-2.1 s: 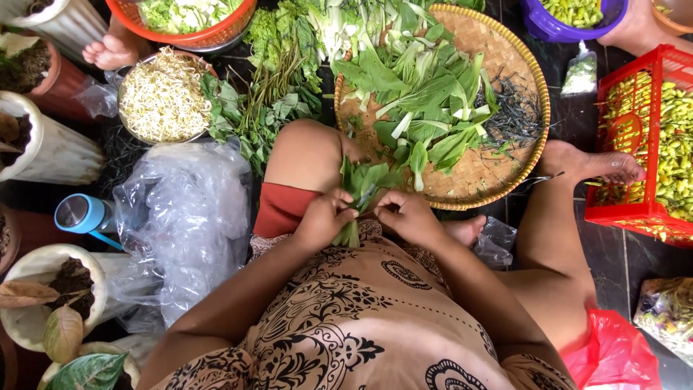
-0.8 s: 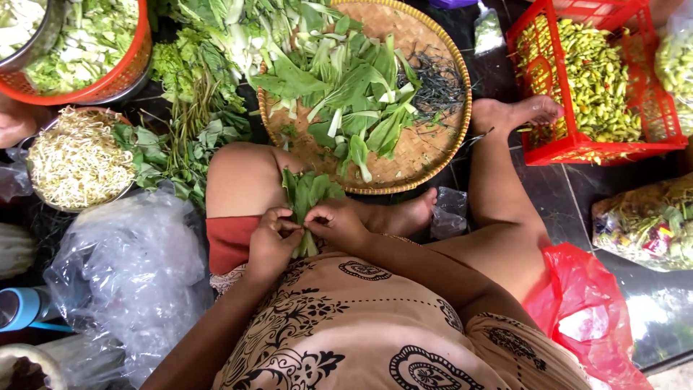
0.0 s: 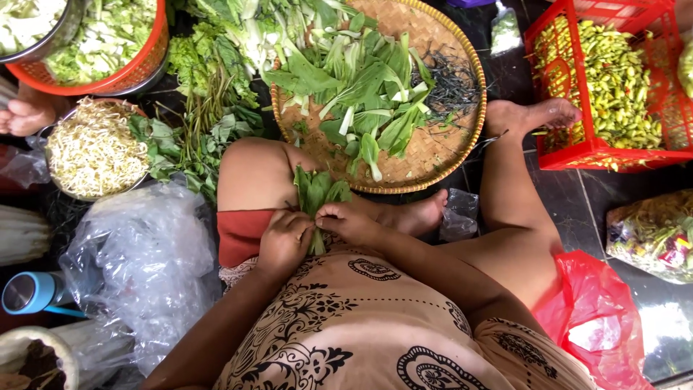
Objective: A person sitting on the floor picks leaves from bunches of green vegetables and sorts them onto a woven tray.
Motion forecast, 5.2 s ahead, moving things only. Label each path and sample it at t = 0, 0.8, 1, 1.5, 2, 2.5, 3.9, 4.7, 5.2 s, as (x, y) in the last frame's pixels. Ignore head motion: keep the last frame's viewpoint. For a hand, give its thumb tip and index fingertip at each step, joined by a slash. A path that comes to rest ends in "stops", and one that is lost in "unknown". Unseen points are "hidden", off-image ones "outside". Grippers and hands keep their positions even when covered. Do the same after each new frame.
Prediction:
small bok choy bundle: (317, 202) (350, 158) (370, 131) outside outside outside hidden hidden hidden
small bok choy bundle: hidden hidden hidden hidden (330, 51) (354, 74) (346, 146) (341, 146) (340, 140)
left hand: (309, 224)/(310, 225) (343, 188)/(341, 178) (351, 176)/(347, 165) (361, 173)/(361, 161) (376, 189)/(380, 184) (379, 182)/(382, 180) (364, 151)/(353, 164) (350, 161)/(350, 166) (354, 156)/(357, 157)
right hand: (316, 222)/(314, 225) (354, 194)/(360, 179) (386, 155)/(388, 146) outside/(385, 7) (361, 67)/(340, 65) (376, 68)/(380, 51) (356, 167)/(353, 163) (437, 121)/(445, 113) (436, 119)/(434, 116)

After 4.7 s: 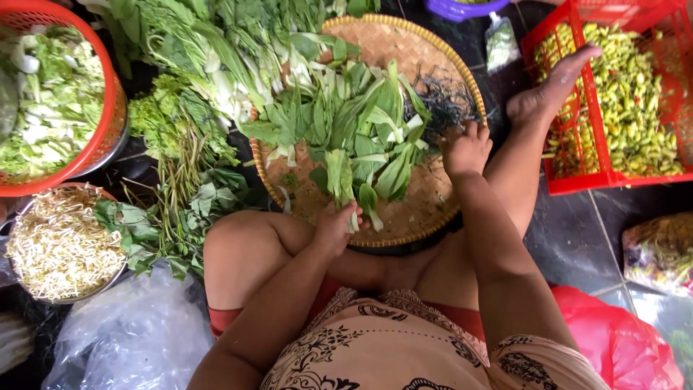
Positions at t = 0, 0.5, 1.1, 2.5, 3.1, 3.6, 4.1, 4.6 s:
small bok choy bundle: (341, 184) (341, 181) (353, 192) (342, 189) (374, 201) (347, 193) (351, 194) (363, 211)
left hand: (353, 201)/(353, 203) (358, 199)/(361, 197) (363, 212)/(371, 205) (362, 204)/(357, 207) (380, 229)/(362, 221) (362, 210)/(351, 212) (364, 224)/(357, 222) (381, 236)/(374, 226)
right hand: (441, 142)/(449, 133) (444, 150)/(442, 147) (405, 203)/(401, 196) (390, 211)/(388, 205) (382, 219)/(374, 213) (371, 220)/(368, 217) (351, 220)/(349, 217) (375, 241)/(368, 240)

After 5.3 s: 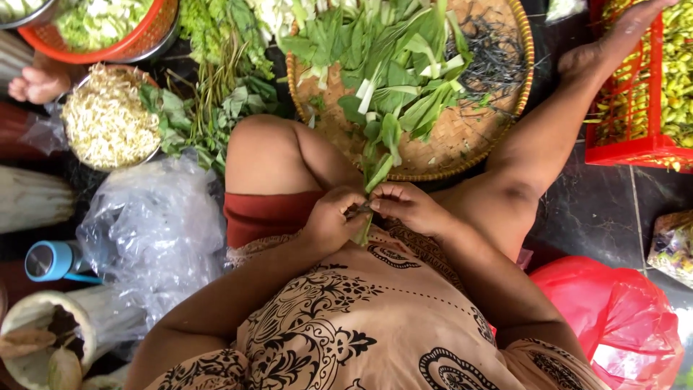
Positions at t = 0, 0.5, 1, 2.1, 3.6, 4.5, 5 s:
small bok choy bundle: (375, 184) (352, 195) (344, 195) (339, 190) (342, 187) (337, 191) (336, 189)
left hand: (369, 213)/(366, 199) (349, 217)/(353, 219) (348, 211)/(351, 210) (341, 202)/(343, 213) (343, 203)/(344, 201) (340, 210)/(340, 208) (336, 212)/(338, 216)
right hand: (372, 202)/(372, 209) (365, 205)/(361, 202) (361, 215)/(355, 209) (346, 214)/(356, 188) (349, 204)/(354, 204) (353, 211)/(350, 210) (360, 209)/(359, 206)

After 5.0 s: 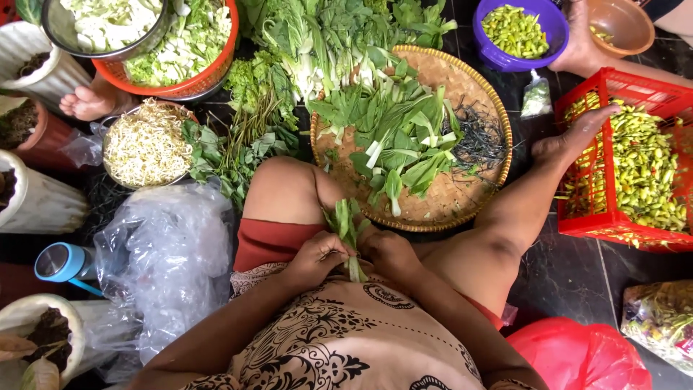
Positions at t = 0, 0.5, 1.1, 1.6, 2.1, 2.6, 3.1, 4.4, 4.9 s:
small bok choy bundle: (348, 232) (346, 233) (345, 231) (346, 231) (344, 233) (346, 228) (345, 231) (432, 30) (432, 30)
left hand: (346, 253)/(347, 256) (351, 251)/(345, 253) (342, 240)/(341, 248) (345, 251)/(346, 244) (341, 256)/(339, 241) (343, 255)/(342, 239) (334, 255)/(335, 236) (371, 173)/(376, 169) (363, 167)/(367, 167)
right hand: (368, 253)/(367, 250) (357, 250)/(353, 248) (351, 253)/(346, 256) (349, 253)/(352, 253) (343, 256)/(347, 256) (347, 260)/(347, 259) (353, 258)/(354, 265) (427, 82)/(420, 84) (373, 174)/(370, 173)

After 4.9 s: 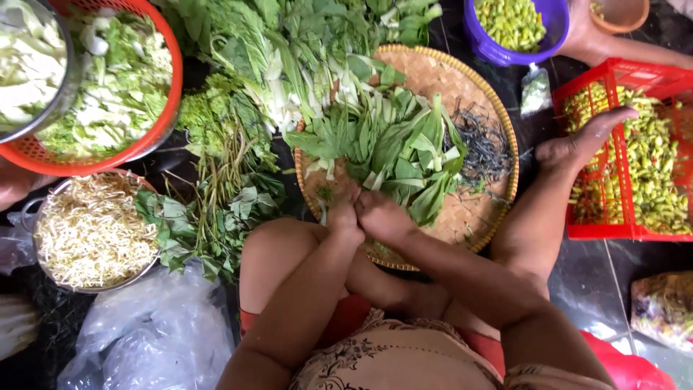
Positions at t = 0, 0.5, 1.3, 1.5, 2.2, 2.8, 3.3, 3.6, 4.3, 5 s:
bunch of broad bok choy leaves: hidden hidden hidden hidden hidden (356, 157) (359, 159) (359, 161) (337, 173) (348, 167)
loose bok choy leaf: hidden hidden (443, 123) (417, 100) (463, 81) (414, 159) (416, 159) (417, 153) hidden hidden
left hand: (348, 187)/(352, 184) (337, 194)/(347, 178) (375, 194)/(376, 192) (380, 197)/(382, 196) (357, 188)/(357, 186) (351, 188)/(351, 184) (352, 188)/(351, 183) (352, 189)/(351, 185) (351, 188)/(353, 193) (365, 185)/(361, 195)
right hand: (366, 203)/(362, 202) (345, 213)/(339, 206) (477, 121)/(475, 122) (447, 103)/(442, 99) (455, 127)/(453, 136) (378, 185)/(385, 190) (377, 182)/(386, 185) (374, 170)/(382, 174) (392, 194)/(394, 185) (366, 205)/(364, 198)

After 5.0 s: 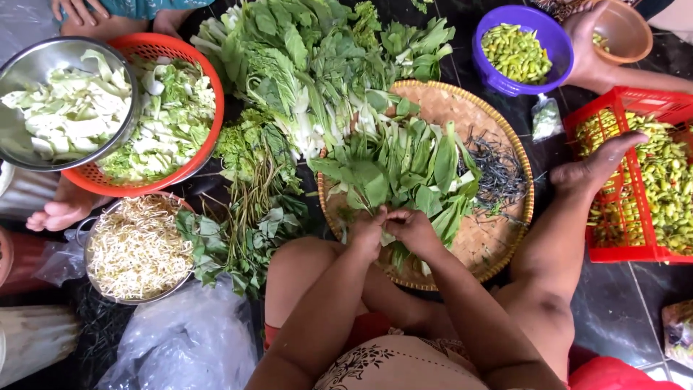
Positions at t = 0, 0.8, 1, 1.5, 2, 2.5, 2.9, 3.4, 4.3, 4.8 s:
bunch of broad bok choy leaves: (366, 188) (363, 191) (389, 193) (387, 199) (417, 210) (426, 205) (372, 192) (379, 192) (375, 194) (381, 185)
left hand: (383, 204)/(379, 215) (380, 208)/(376, 212) (394, 213)/(389, 218) (397, 212)/(396, 225) (420, 243)/(410, 242) (416, 241)/(421, 244) (384, 216)/(392, 218) (380, 212)/(397, 215) (382, 218)/(382, 217) (382, 214)/(389, 218)
right hand: (385, 224)/(384, 218) (421, 233)/(432, 227) (404, 220)/(409, 214) (403, 224)/(398, 218) (398, 211)/(404, 233) (404, 208)/(402, 224) (397, 227)/(406, 213) (399, 223)/(399, 219) (469, 174)/(464, 169) (468, 145)/(474, 153)

